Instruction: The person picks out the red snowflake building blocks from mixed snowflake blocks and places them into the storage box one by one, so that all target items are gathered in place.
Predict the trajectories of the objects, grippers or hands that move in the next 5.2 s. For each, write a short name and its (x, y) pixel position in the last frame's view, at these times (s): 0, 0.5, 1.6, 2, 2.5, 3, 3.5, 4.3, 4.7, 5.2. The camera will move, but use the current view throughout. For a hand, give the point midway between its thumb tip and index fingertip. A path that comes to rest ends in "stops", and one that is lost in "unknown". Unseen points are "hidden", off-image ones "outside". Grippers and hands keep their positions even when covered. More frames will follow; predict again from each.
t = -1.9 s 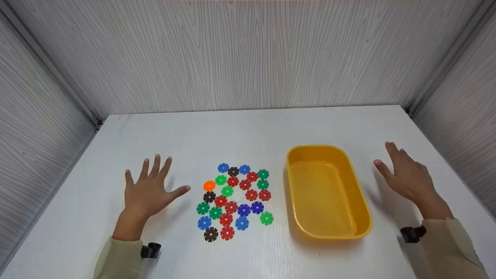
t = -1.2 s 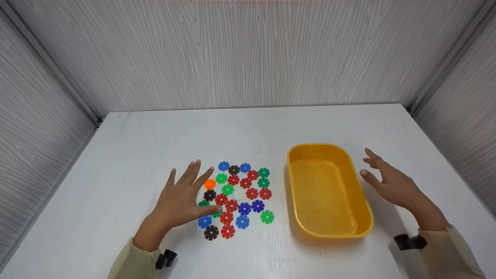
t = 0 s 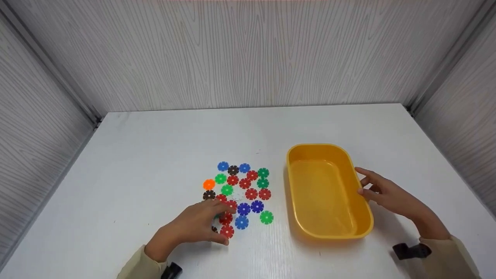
red snowflake block: (227, 231) (227, 231) (227, 231) (227, 230) (226, 228) (225, 221) (243, 209) (293, 195) (313, 198) (312, 227)
left hand: (229, 224) (227, 230) (227, 231) (227, 229) (227, 228) (230, 225) (248, 211) (298, 196) (316, 198) (315, 197)

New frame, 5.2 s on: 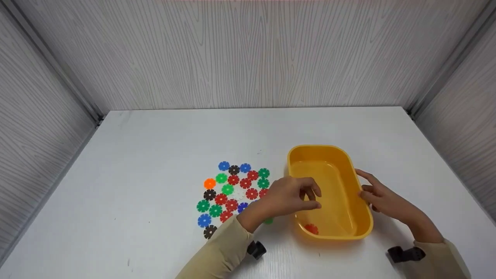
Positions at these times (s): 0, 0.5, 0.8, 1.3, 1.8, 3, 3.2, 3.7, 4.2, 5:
red snowflake block: (226, 216) (226, 216) (226, 216) (226, 216) (226, 216) (229, 217) (230, 215) (232, 214) (242, 201) (275, 192)
left hand: (315, 198) (280, 190) (252, 193) (229, 205) (224, 213) (225, 213) (227, 212) (229, 209) (238, 197) (270, 188)

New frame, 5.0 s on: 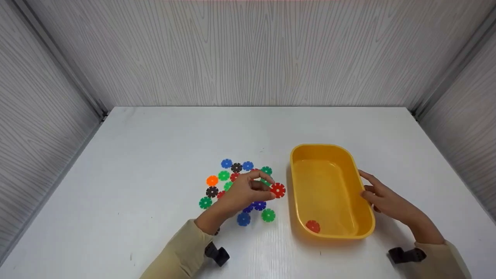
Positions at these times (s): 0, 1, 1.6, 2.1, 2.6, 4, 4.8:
red snowflake block: (277, 190) (312, 190) (306, 210) stops
left hand: (272, 186) (306, 186) (304, 186) (259, 183) (234, 193) (234, 198) (241, 192)

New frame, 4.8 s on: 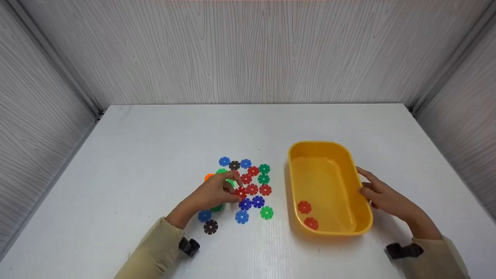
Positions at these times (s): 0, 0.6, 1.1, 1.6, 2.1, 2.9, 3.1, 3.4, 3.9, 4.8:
red snowflake block: (239, 194) (248, 187) (276, 180) (301, 175) (309, 172) (302, 189) stops
left hand: (239, 190) (247, 181) (275, 175) (299, 171) (307, 168) (297, 165) (281, 165) (252, 165) (224, 173) (219, 189)

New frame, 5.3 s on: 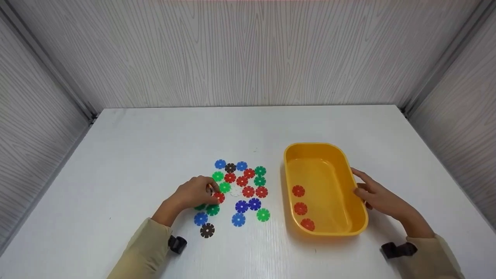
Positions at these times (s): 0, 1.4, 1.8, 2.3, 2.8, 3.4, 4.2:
red snowflake block: (219, 198) (227, 194) (232, 179) (252, 173) (280, 170) (317, 169) (313, 193)
left hand: (217, 193) (224, 188) (228, 175) (248, 168) (276, 165) (312, 164) (313, 166)

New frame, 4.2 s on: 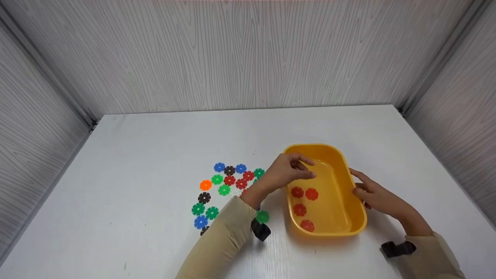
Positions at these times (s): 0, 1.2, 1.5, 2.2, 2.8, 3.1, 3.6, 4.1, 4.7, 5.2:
red snowflake block: (248, 194) (248, 194) (248, 194) (248, 194) (248, 195) (248, 197) (250, 196) (254, 191) (268, 182) (304, 184)
left hand: (311, 167) (245, 185) (244, 188) (245, 192) (246, 191) (247, 194) (248, 193) (252, 186) (266, 178) (300, 180)

